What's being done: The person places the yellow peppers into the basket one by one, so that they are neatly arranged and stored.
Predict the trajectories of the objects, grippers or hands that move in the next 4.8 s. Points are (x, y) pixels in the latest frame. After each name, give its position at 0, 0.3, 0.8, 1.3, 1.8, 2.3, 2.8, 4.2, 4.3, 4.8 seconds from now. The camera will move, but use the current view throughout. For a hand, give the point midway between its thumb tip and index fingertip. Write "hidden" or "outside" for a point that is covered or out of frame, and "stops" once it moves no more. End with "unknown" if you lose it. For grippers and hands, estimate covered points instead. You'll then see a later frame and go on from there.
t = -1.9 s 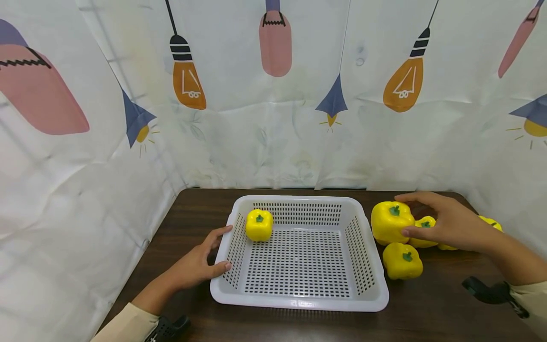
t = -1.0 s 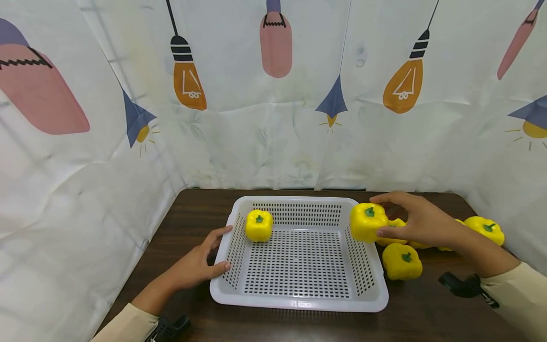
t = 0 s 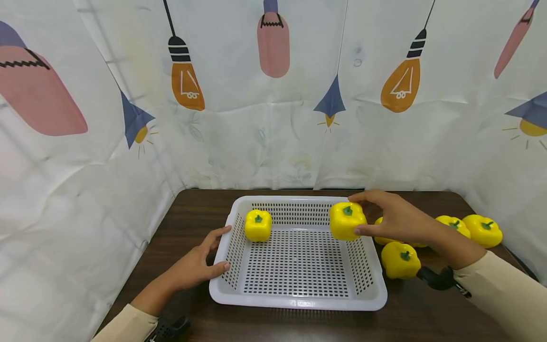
yellow bell pepper: (347, 220) (340, 222) (331, 222) (323, 221) (314, 221) (305, 223) (297, 226) (278, 238) (277, 239) (272, 242)
right hand: (345, 217) (337, 218) (328, 218) (318, 217) (310, 217) (300, 219) (290, 222) (270, 237) (269, 238) (264, 239)

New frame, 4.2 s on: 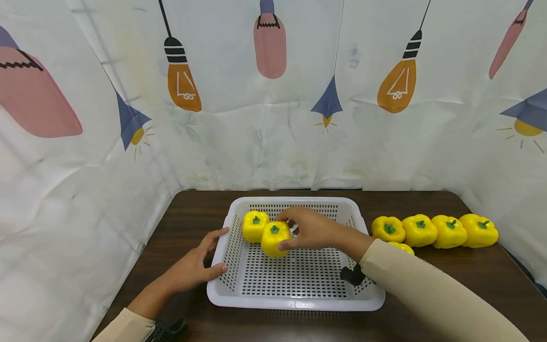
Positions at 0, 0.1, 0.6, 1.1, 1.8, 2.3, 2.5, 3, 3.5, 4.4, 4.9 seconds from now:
yellow bell pepper: (276, 239) (275, 240) (269, 243) (264, 246) (258, 247) (256, 247) (255, 247) stops
right hand: (268, 238) (267, 239) (261, 240) (256, 244) (250, 246) (248, 246) (247, 246) (245, 248) (247, 246) (282, 232) (305, 225)

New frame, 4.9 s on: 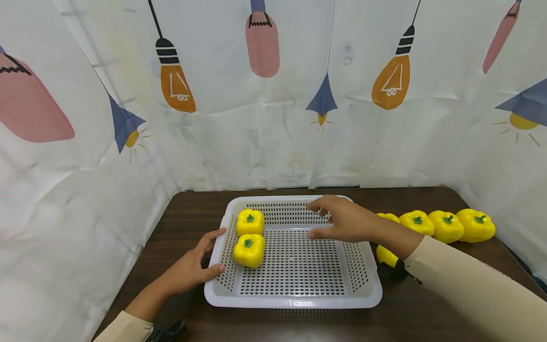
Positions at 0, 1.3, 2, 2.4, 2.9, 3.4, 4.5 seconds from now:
yellow bell pepper: (387, 256) (387, 256) (387, 256) (387, 256) (395, 255) (395, 256) (398, 229)
right hand: (300, 224) (360, 229) (392, 242) (398, 250) (397, 254) (396, 255) (400, 228)

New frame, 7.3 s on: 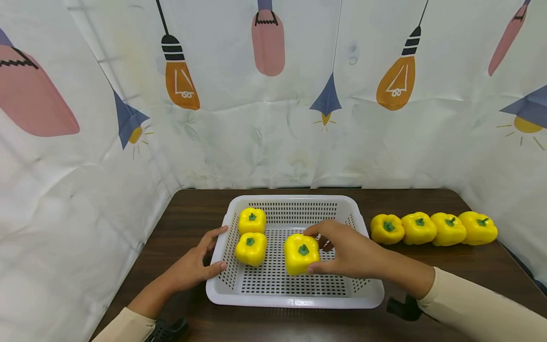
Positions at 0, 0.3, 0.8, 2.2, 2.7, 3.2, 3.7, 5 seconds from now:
yellow bell pepper: (302, 255) (294, 259) (287, 265) (256, 274) (249, 275) (248, 274) stops
right hand: (298, 256) (289, 260) (280, 266) (249, 276) (242, 277) (240, 276) (240, 277) (248, 276)

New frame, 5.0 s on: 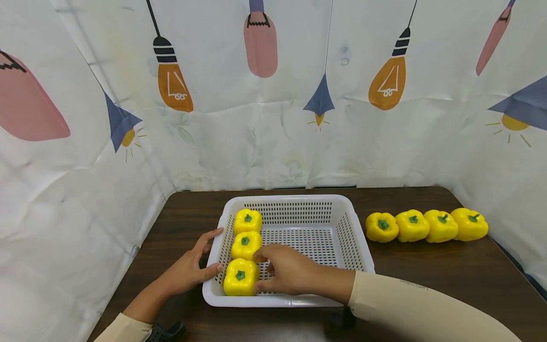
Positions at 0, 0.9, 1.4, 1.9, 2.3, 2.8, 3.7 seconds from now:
right hand: (245, 277) (297, 257) (338, 234) (371, 221) (389, 218) (415, 215) (455, 205)

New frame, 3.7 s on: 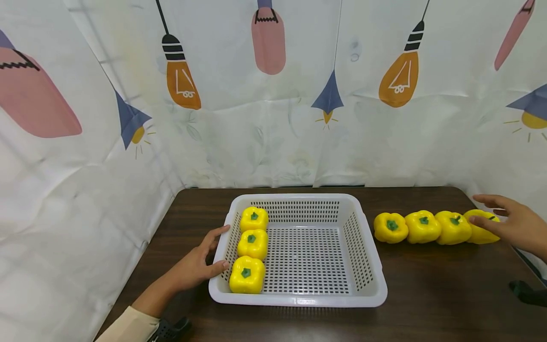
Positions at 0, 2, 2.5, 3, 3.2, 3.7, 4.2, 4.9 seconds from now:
yellow bell pepper: (482, 227) hidden (493, 217) (487, 207) (484, 203) (461, 199) (437, 196) (402, 193)

